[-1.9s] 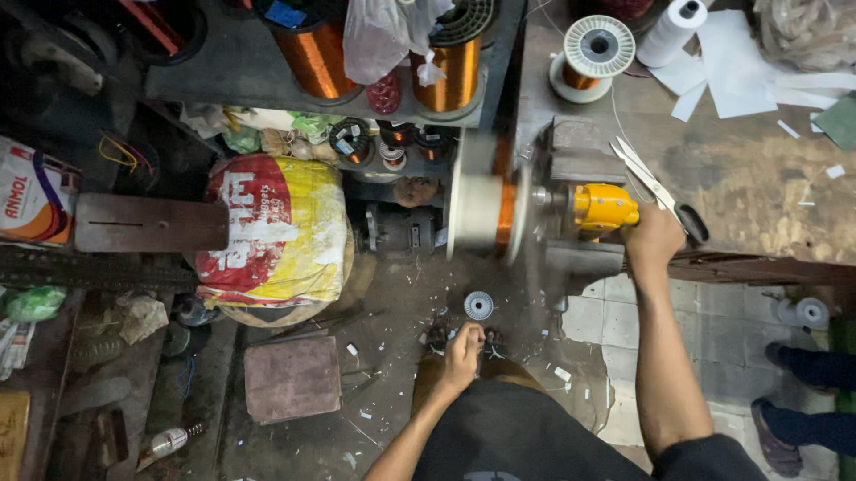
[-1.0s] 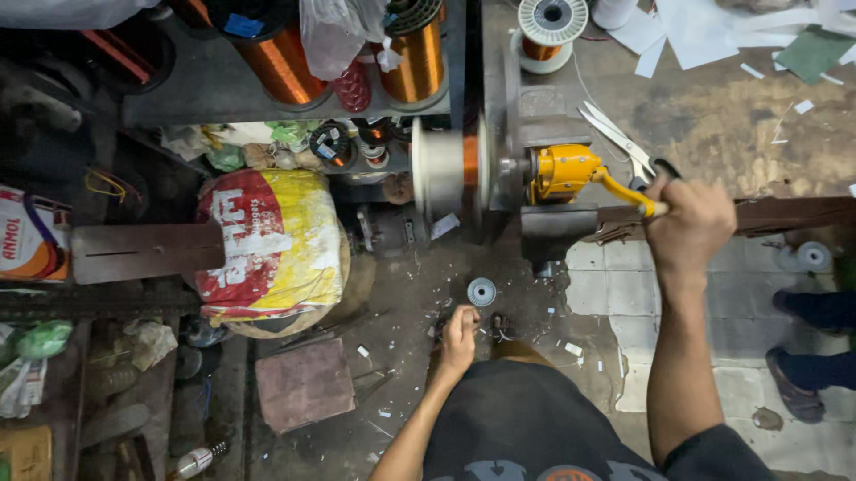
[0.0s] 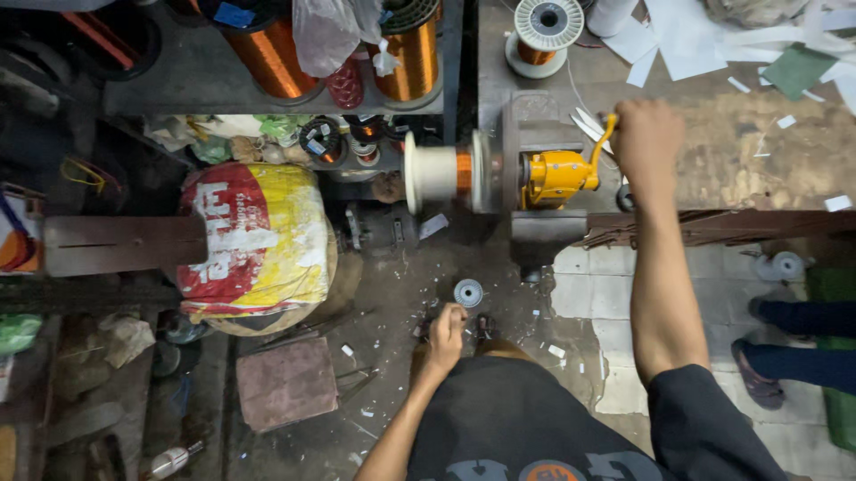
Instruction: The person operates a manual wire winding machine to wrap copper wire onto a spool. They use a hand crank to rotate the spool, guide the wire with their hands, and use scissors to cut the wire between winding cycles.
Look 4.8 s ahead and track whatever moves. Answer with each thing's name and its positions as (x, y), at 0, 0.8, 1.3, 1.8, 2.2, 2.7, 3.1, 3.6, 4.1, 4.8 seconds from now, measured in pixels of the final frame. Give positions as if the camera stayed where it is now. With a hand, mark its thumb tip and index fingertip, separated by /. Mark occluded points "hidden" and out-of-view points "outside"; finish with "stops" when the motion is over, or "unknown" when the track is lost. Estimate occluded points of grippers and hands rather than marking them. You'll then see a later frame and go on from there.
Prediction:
yellow hand crank with wooden handle: (615, 123) (603, 169) (604, 186) (601, 184) (600, 177) (606, 178) (599, 181) (605, 200) (615, 183) (615, 183)
winding arm with two white spools and copper coil: (461, 171) (462, 181) (469, 171) (466, 175) (459, 168) (468, 169) (463, 143) (459, 176) (471, 165) (471, 165)
left hand: (456, 310)/(462, 314) (459, 299)/(465, 299) (460, 295)/(466, 297) (468, 298)/(472, 300) (469, 315)/(471, 318) (461, 312)/(466, 319) (463, 301)/(472, 301) (465, 305)/(471, 309) (461, 326)/(474, 314) (387, 130)/(375, 79)
right hand: (618, 119)/(619, 122) (591, 167)/(594, 158) (595, 192)/(608, 182) (591, 188)/(604, 182) (596, 205)/(605, 180) (597, 176)/(606, 178) (602, 185)/(607, 191) (582, 237)/(602, 209) (472, 285)/(465, 275) (500, 315)/(493, 293)

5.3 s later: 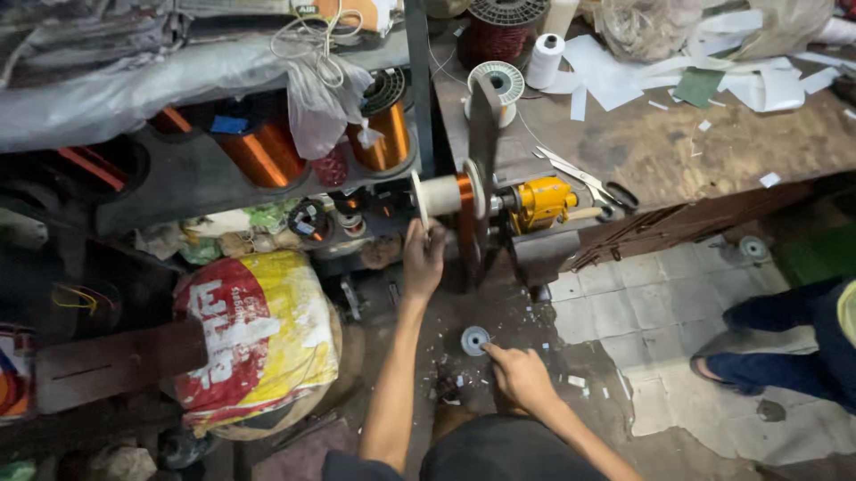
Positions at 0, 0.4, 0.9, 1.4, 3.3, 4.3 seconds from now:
winding arm with two white spools and copper coil: (465, 214) (456, 217) (426, 237) (427, 248) (433, 231) (440, 238)
black-handled scissors: (591, 183) (591, 183) (591, 183) (563, 184) stops
white thread: (530, 131) (530, 131) (530, 131) (530, 131) hidden (455, 238)
left hand: (443, 228)/(441, 225) (455, 242)/(455, 232) (429, 272)/(432, 272) (422, 284)/(424, 273) (434, 254)/(442, 246) (441, 261)/(434, 236)
right hand: (498, 366)/(488, 347) (482, 369)/(472, 353) (517, 363)/(513, 349) (542, 210)/(543, 204) (602, 125)/(593, 105) (468, 256)/(456, 239)

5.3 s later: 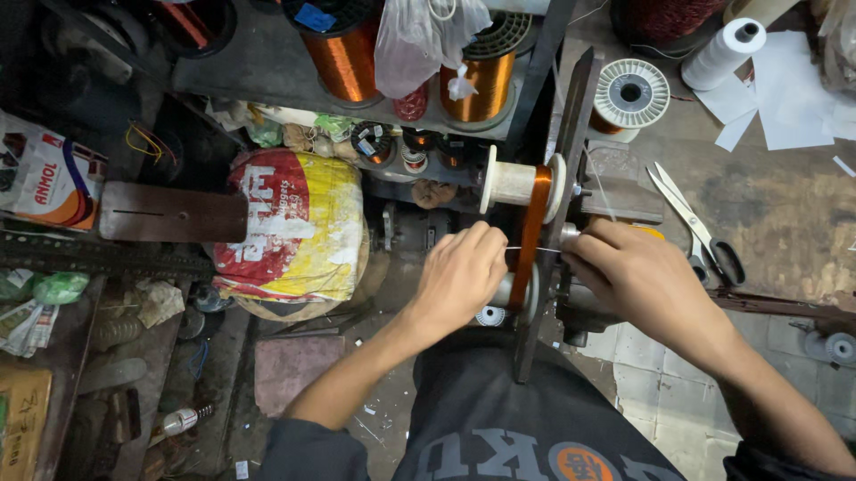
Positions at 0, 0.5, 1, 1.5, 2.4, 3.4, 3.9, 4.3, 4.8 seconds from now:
left hand: (500, 251)/(498, 247) (536, 259)/(538, 244) (529, 264)/(521, 253) (509, 259)/(510, 247) (488, 258)/(487, 229) (507, 260)/(500, 253) (524, 257)/(519, 247) (532, 275)/(513, 244) (541, 277)/(521, 266)
right hand: (570, 265)/(575, 250) (558, 274)/(556, 251) (546, 268)/(542, 248) (543, 268)/(543, 250) (568, 272)/(564, 254) (553, 265)/(553, 240) (557, 269)/(552, 242) stops

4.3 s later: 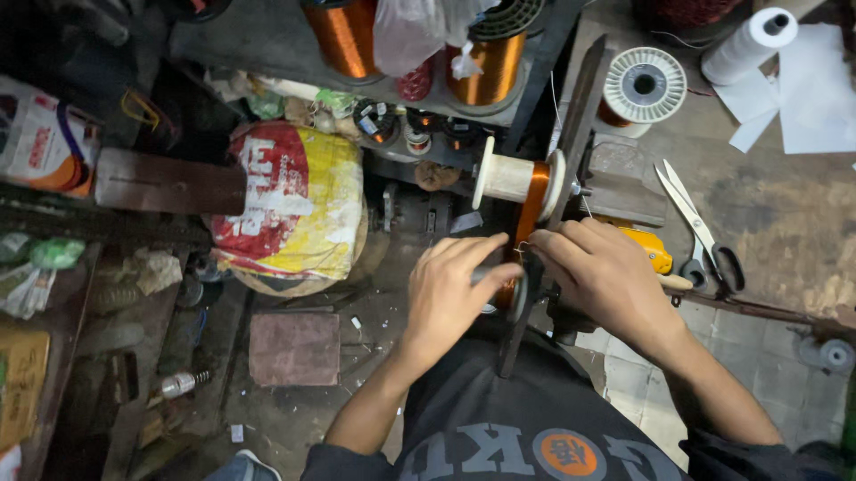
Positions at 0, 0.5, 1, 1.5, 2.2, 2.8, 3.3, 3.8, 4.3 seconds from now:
white thread: (524, 246) (521, 252) (521, 255) (521, 255) (530, 250) (519, 253) (517, 259) (516, 257) (518, 267)
left hand: (518, 270)/(500, 236) (527, 272)/(507, 260) (511, 260)/(500, 264) (509, 268)/(509, 258) (512, 267)/(510, 260) (512, 254)/(504, 245) (509, 261)/(505, 246) (507, 261)/(504, 247) (510, 280)/(504, 265)
right hand: (539, 261)/(538, 239) (541, 262)/(538, 241) (539, 268)/(536, 246) (551, 274)/(537, 248) (557, 266)/(545, 242) (523, 263)/(525, 246) (531, 266)/(529, 256) (531, 270)/(534, 254) (536, 278)/(532, 272)

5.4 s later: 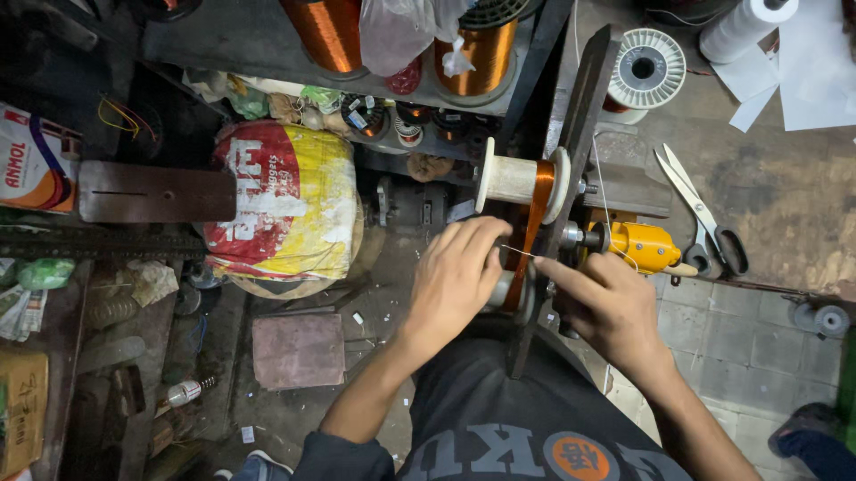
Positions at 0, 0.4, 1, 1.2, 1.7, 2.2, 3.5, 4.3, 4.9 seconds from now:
black-handled scissors: (702, 214) (702, 214) (702, 214) (702, 214) (716, 216) (694, 371) (521, 317) outside (740, 194)
white thread: (522, 253) (545, 256) (579, 258) (584, 261) (573, 260) (580, 265) (584, 268) (785, 225) (701, 207)
left hand: (496, 254)/(502, 228) (511, 266)/(513, 247) (520, 255)/(519, 245) (515, 250)/(514, 243) (516, 255)/(515, 247) (516, 261)/(513, 252) (505, 269)/(505, 257) (751, 326)/(766, 307) (704, 283)/(709, 260)
right hand: (563, 293)/(543, 258) (563, 293)/(555, 271) (652, 257)/(662, 236) (730, 236)/(751, 222) (709, 252)/(730, 237) (684, 451)/(639, 376) (481, 383)/(491, 358) (770, 364)/(807, 334) (714, 217)/(722, 195)

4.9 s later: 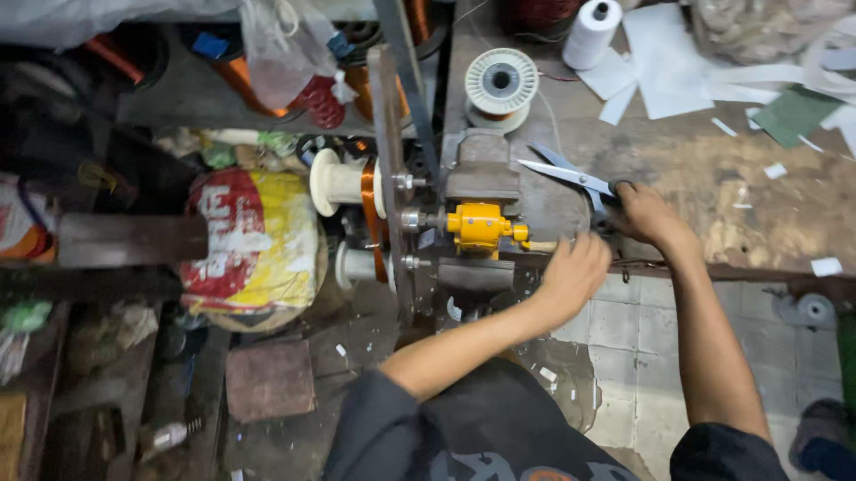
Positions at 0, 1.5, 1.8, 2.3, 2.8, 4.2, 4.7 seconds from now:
winding arm with two white spools and copper coil: (373, 220) (382, 215) (382, 227) (382, 228) (376, 222) (314, 247) (330, 240)
black-handled scissors: (591, 183) (551, 199) stops
white thread: (578, 200) (510, 141) stops
left hand: (590, 272)/(592, 250) (377, 249)/(382, 236) (382, 265)/(385, 255) (365, 289)/(391, 276) (387, 330)/(386, 316) (404, 282)/(360, 266) (414, 288)/(382, 267)
right hand: (608, 210)/(614, 188) (417, 312)/(425, 284) (415, 323)/(426, 294) (406, 346)/(414, 326) (414, 338)/(415, 332) (344, 244)/(368, 247) (358, 266)/(367, 255)

